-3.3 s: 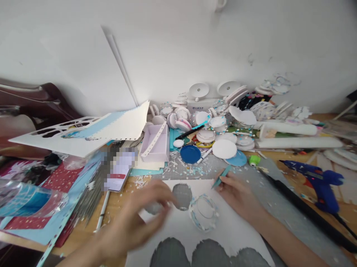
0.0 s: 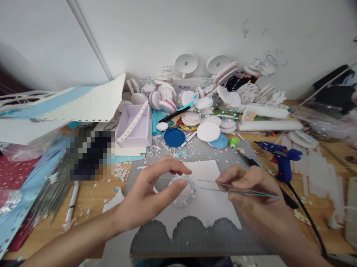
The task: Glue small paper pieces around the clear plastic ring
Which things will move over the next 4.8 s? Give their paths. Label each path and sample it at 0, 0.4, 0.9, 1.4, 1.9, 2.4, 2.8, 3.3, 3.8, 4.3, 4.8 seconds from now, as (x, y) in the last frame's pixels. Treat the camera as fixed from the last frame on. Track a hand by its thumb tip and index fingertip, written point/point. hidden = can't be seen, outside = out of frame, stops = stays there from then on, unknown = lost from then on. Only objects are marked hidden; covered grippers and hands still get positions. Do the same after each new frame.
teal tweezers: (241, 191) (238, 216) (240, 227) (237, 239) (231, 242) (261, 202) (278, 180) (228, 156) (207, 160) (207, 159) (204, 160)
left hand: (187, 184)/(192, 176) (191, 200)/(195, 201) (190, 205)/(196, 207) (187, 206)/(192, 207) (180, 207)/(187, 214) (134, 177)/(138, 181) (148, 165)/(139, 174) (177, 180)/(174, 191) (174, 181)/(171, 192) stops
right hand: (227, 195)/(239, 191) (221, 225)/(236, 222) (224, 231)/(234, 233) (222, 233)/(224, 241) (218, 239)/(217, 242) unknown

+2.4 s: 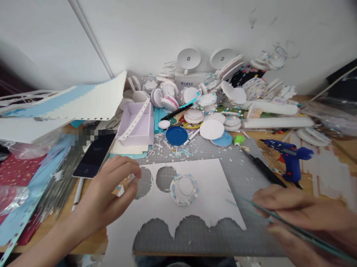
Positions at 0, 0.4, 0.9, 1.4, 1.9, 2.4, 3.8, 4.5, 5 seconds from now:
teal tweezers: (268, 205) (286, 181) (231, 154) (209, 158) (210, 157) (207, 158) (210, 173) (212, 175) (239, 172)
tiny white paper flower: hidden hidden hidden hidden hidden hidden (180, 180) (182, 181) (200, 160)
left hand: (135, 177)/(139, 181) (149, 164)/(140, 173) (179, 179)/(176, 190) (176, 180)/(173, 191) (178, 179)/(172, 191) (178, 180)/(173, 191) (178, 174)/(182, 175) (180, 175)/(183, 177) (151, 153)/(149, 166)

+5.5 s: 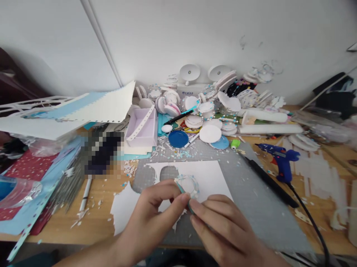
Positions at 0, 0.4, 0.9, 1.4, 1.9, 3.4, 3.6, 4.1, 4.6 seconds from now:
teal tweezers: (190, 203) (183, 231) (178, 236) (167, 203) (165, 185) (205, 158) (205, 156) (211, 150) (216, 163)
tiny white paper flower: (176, 180) (180, 192) (186, 210) (192, 231) stops
left hand: (188, 194)/(183, 218) (185, 213)/(180, 227) (183, 225)/(180, 230) (175, 180)/(167, 193) (174, 166)/(166, 179) (160, 155)/(165, 167) (160, 155)/(165, 168) (160, 155)/(165, 168) (185, 174)/(188, 176)
right hand: (198, 224)/(189, 238) (248, 202)/(242, 201) (198, 197)/(199, 205) (201, 159)/(203, 170) (195, 157)/(196, 166) (198, 160)/(200, 158) (198, 157)/(200, 156) (203, 150)/(206, 152) (212, 163)/(216, 163)

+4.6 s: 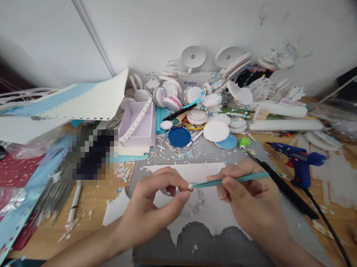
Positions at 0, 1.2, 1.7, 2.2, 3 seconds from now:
teal tweezers: (230, 179) (195, 235) (157, 213) (158, 210) (162, 210)
blue hot glue gun: (300, 159) (300, 159) (300, 159) (300, 160) (228, 173)
tiny white paper flower: (191, 186) (178, 204) (155, 168) (166, 170) (182, 181)
left hand: (188, 191)/(192, 193) (194, 214)/(185, 250) (158, 177)/(163, 197) (167, 178)/(166, 195) (181, 183)/(170, 202)
right hand: (224, 179)/(230, 179) outside unknown

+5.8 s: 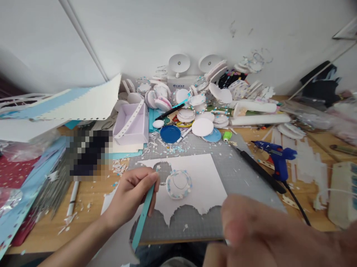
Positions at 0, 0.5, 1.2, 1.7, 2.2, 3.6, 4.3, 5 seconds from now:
teal tweezers: (145, 208) (154, 204) (163, 199) (204, 185) (203, 159) (201, 159) (199, 161) (209, 144)
left hand: (159, 172)/(155, 193) (161, 169)/(163, 189) (164, 163)/(172, 176) (180, 158)/(187, 174) (176, 175)/(169, 185) (175, 174)/(170, 184) (175, 174)/(169, 185) (174, 167)/(166, 178)

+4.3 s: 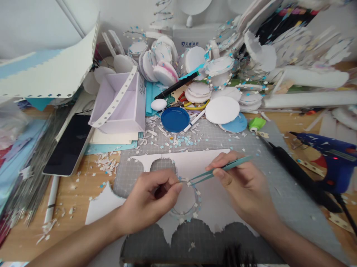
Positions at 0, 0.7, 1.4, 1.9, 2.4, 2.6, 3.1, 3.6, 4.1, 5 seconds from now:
teal tweezers: (220, 170) (238, 141) (234, 139) (222, 144) (220, 170) (217, 172) (219, 171) (209, 167) (214, 167) (235, 152)
left hand: (179, 185)/(171, 199) (179, 176)/(166, 190) (181, 181)/(171, 193) (180, 179)/(170, 190) (175, 175)/(180, 170) (175, 177)/(180, 174) (175, 178)/(178, 172) (175, 179)/(179, 177) (176, 176)/(178, 178) (163, 145)/(167, 142)
right hand: (214, 168)/(215, 169) (230, 143)/(233, 140) (219, 136)/(228, 139) (207, 143)/(214, 147) (212, 169)/(222, 171) (208, 173)/(217, 174) (209, 171)/(218, 173) (211, 166)/(216, 165) (211, 166)/(218, 169) (231, 149)/(238, 151)

